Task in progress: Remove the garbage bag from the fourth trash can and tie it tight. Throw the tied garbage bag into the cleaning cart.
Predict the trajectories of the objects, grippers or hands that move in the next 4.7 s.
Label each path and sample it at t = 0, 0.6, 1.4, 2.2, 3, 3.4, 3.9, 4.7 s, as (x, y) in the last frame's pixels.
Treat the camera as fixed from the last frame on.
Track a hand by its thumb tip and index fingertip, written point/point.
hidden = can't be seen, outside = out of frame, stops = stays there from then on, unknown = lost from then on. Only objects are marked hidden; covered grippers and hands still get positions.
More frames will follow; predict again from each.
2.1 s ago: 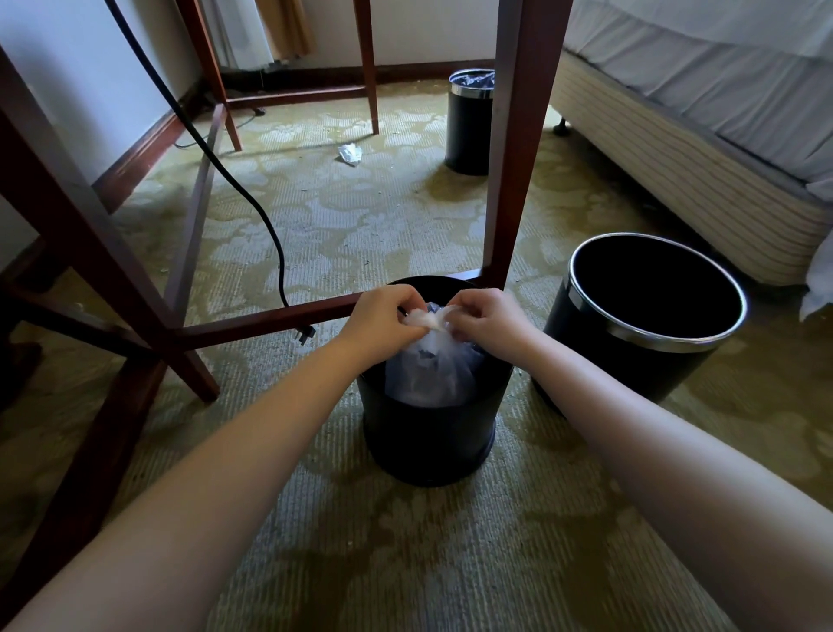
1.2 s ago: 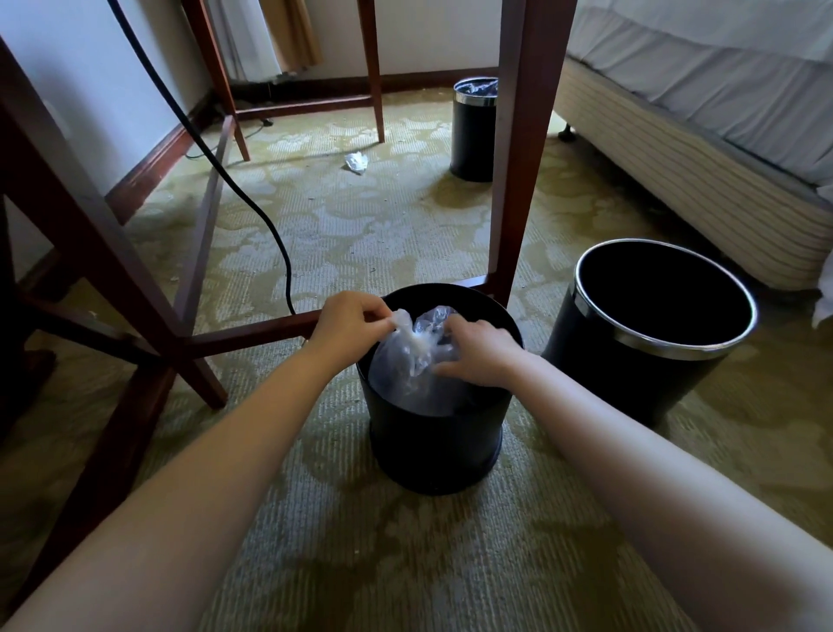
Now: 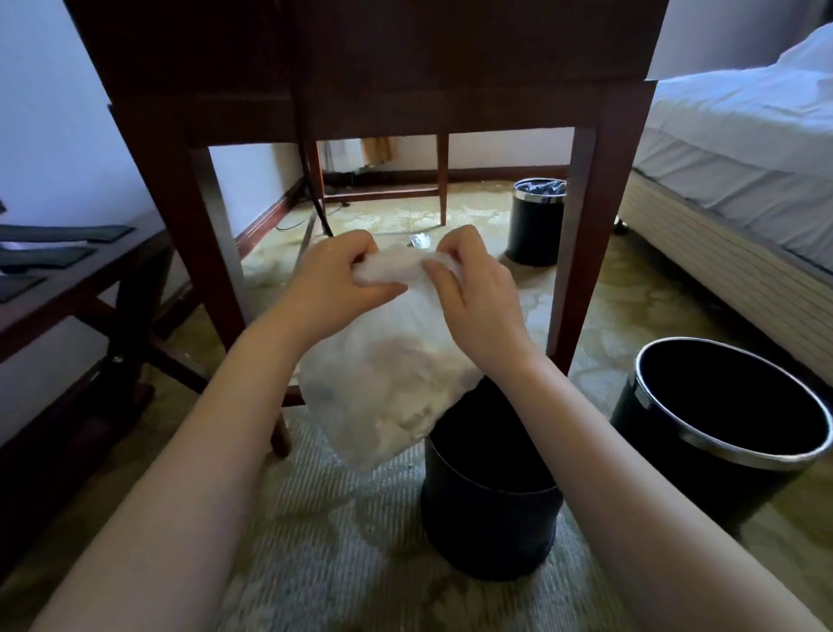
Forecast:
filled translucent garbage bag: (388, 362) (293, 481) (343, 492) hidden hidden hidden hidden hidden
left hand: (405, 280)/(373, 274) (300, 426)/(285, 419) (441, 337)/(439, 331) outside unknown
right hand: (428, 258)/(439, 261) (349, 402)/(330, 386) (480, 339)/(472, 329) outside unknown

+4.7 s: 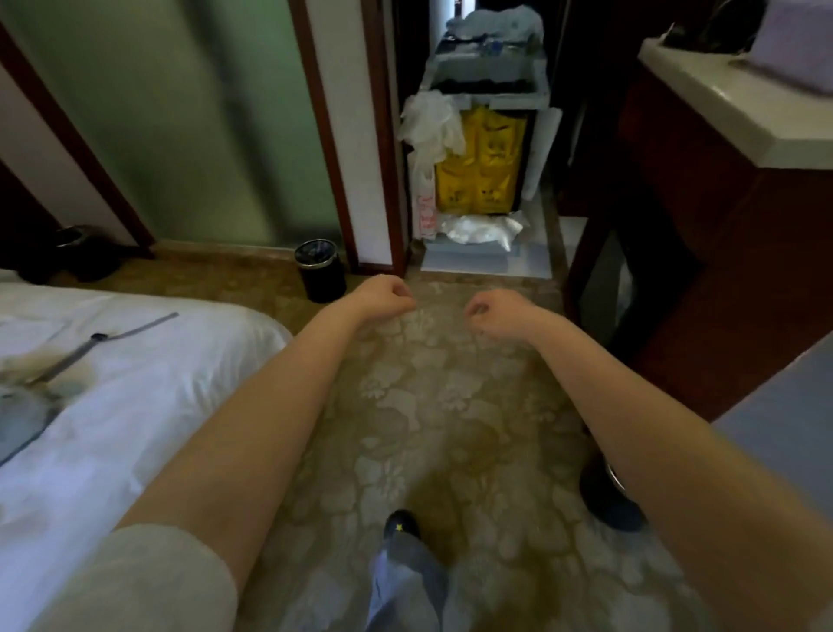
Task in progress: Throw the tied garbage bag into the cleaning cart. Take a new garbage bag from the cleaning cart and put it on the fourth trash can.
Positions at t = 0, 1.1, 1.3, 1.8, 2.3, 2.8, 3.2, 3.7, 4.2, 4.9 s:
empty clear garbage bag: hidden hidden hidden hidden (427, 84) (413, 71) (403, 73) (361, 113) (356, 205) (313, 391)
left hand: (419, 302)/(416, 301) (450, 136)/(447, 143) (437, 117)/(435, 122) (426, 101)/(406, 100) (425, 72)/(424, 77) (398, 61)/(393, 66) (407, 71)/(382, 57) (358, 118)/(357, 122) (364, 202)/(341, 209) (298, 378)/(305, 436)
right hand: (469, 318)/(464, 320) (476, 131)/(476, 135) (464, 116)/(463, 118) (441, 94)/(442, 94) (434, 95)/(428, 82) (425, 70)/(428, 69) (410, 65)/(412, 64) (365, 104)/(359, 102) (345, 196)/(344, 195) (286, 390)/(285, 391)

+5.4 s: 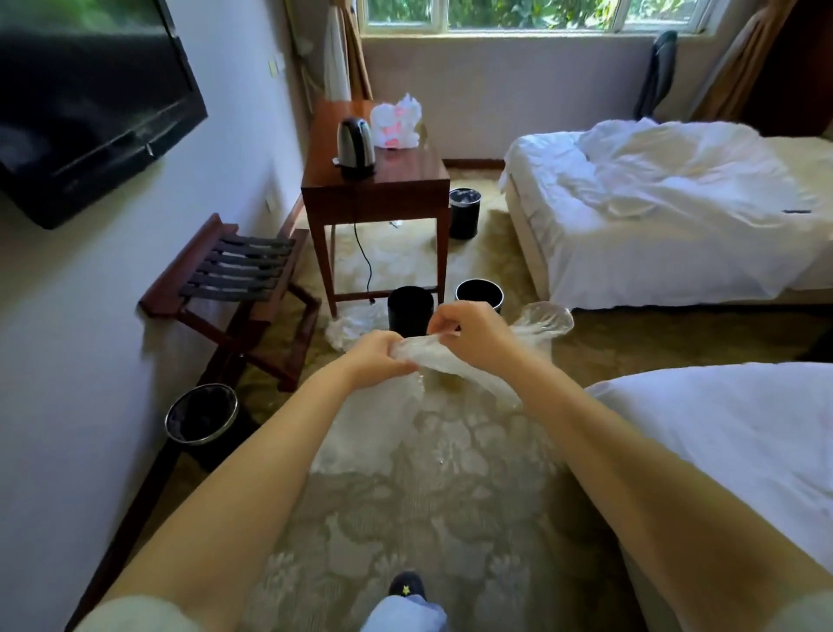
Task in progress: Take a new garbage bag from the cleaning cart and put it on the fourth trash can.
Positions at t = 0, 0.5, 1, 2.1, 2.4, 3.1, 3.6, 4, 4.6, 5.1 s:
empty clear garbage bag: (423, 358) (406, 219) (419, 159) (420, 239) (416, 268) (412, 282) (418, 285) (413, 287) stops
left hand: (417, 364)/(410, 359) (398, 219)/(394, 221) (412, 169)/(402, 175) (419, 248)/(416, 251) (415, 276)/(411, 279) (404, 288)/(402, 285) (415, 284)/(413, 283) (411, 281)/(406, 278) (408, 274)/(403, 275) (402, 280)/(397, 284)
right hand: (444, 334)/(428, 333) (420, 235)/(425, 240) (411, 160)/(421, 160) (422, 252)/(428, 250) (417, 285)/(421, 281) (420, 293)/(424, 294) (419, 288)/(420, 286) (418, 287)/(423, 278) (419, 280)/(424, 275) (420, 277)/(424, 260)

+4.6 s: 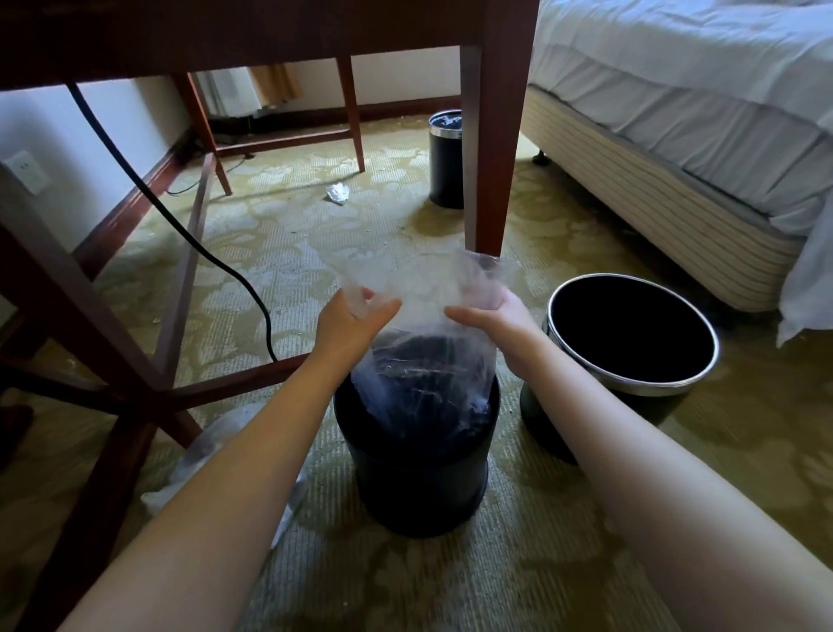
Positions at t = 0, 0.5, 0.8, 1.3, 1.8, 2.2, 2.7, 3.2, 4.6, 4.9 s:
empty clear garbage bag: (420, 345) (416, 361) (427, 365) (429, 371) (449, 376) (436, 361) (428, 351) (405, 373) (403, 398) (400, 408)
left hand: (396, 299)/(377, 301) (375, 323)/(361, 340) (415, 342)/(415, 338) (397, 293)/(376, 344) (443, 314)/(440, 335) (361, 338)/(349, 338) (411, 376)/(411, 376) (347, 390)/(348, 394) (344, 516)/(355, 483) (394, 508)/(382, 517)
right hand: (443, 316)/(455, 292) (444, 304)/(450, 234) (455, 350)/(428, 314) (467, 334)/(474, 335) (429, 344)/(450, 365) (497, 342)/(507, 331) (515, 319)/(532, 294) (478, 386)/(476, 383) (500, 494)/(481, 473) (471, 501)/(471, 498)

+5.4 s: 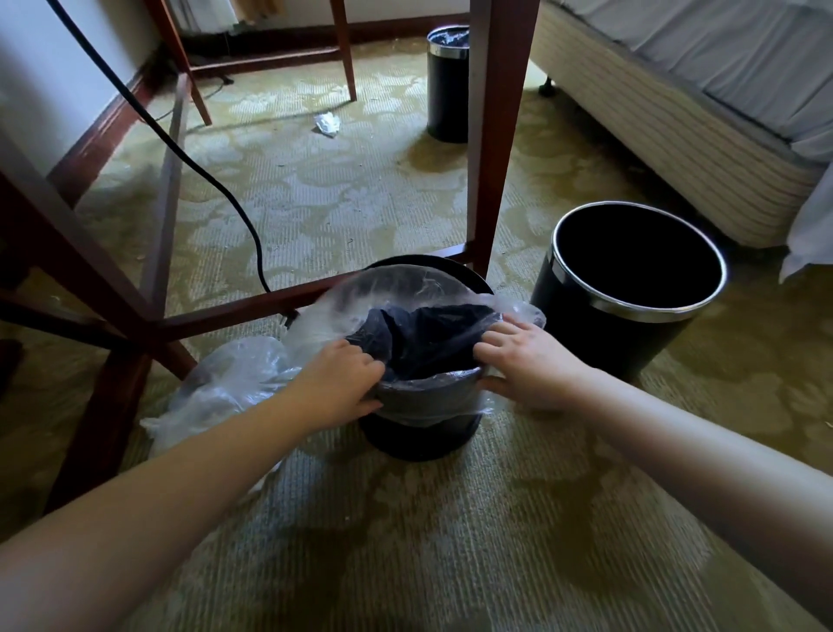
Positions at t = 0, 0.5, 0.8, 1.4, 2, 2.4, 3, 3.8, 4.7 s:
empty clear garbage bag: (414, 343) (411, 316) (414, 319) (423, 341) (417, 336) (420, 343) (425, 346) (420, 342) (416, 333)
left hand: (382, 407)/(368, 383) (379, 276)/(383, 265) (389, 271)/(391, 227) (397, 280)/(366, 273) (349, 256)/(331, 283) (378, 270)/(355, 291) (358, 294)/(362, 286) (384, 355)/(367, 355) (390, 410)/(363, 382)
right hand: (476, 386)/(483, 367) (441, 301)/(434, 277) (431, 273)/(426, 230) (437, 293)/(446, 268) (426, 281)/(440, 237) (408, 300)/(408, 248) (433, 265)/(432, 263) (435, 338)/(442, 336) (469, 380)/(461, 365)

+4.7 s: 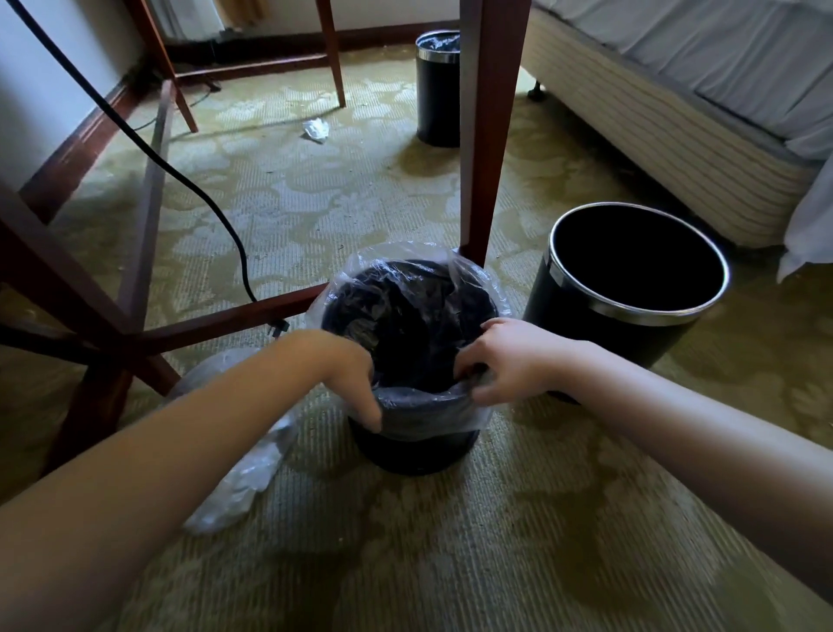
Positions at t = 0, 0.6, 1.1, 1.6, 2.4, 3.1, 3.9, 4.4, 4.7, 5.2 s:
left hand: (385, 424)/(356, 394) (389, 382)/(375, 384) (391, 299)/(389, 255) (374, 290)/(352, 281) (480, 385)/(475, 389) (480, 433)/(457, 409) (511, 331)/(466, 336) (585, 239)/(561, 224) (580, 266)/(554, 219) (575, 303)/(547, 234)
right hand: (468, 390)/(458, 374) (440, 370)/(436, 370) (434, 325)/(432, 262) (443, 301)/(452, 261) (464, 297)/(470, 296) (521, 423)/(527, 414) (543, 375)/(543, 380) (643, 259)/(649, 243) (709, 286)/(731, 266) (698, 322)/(744, 256)

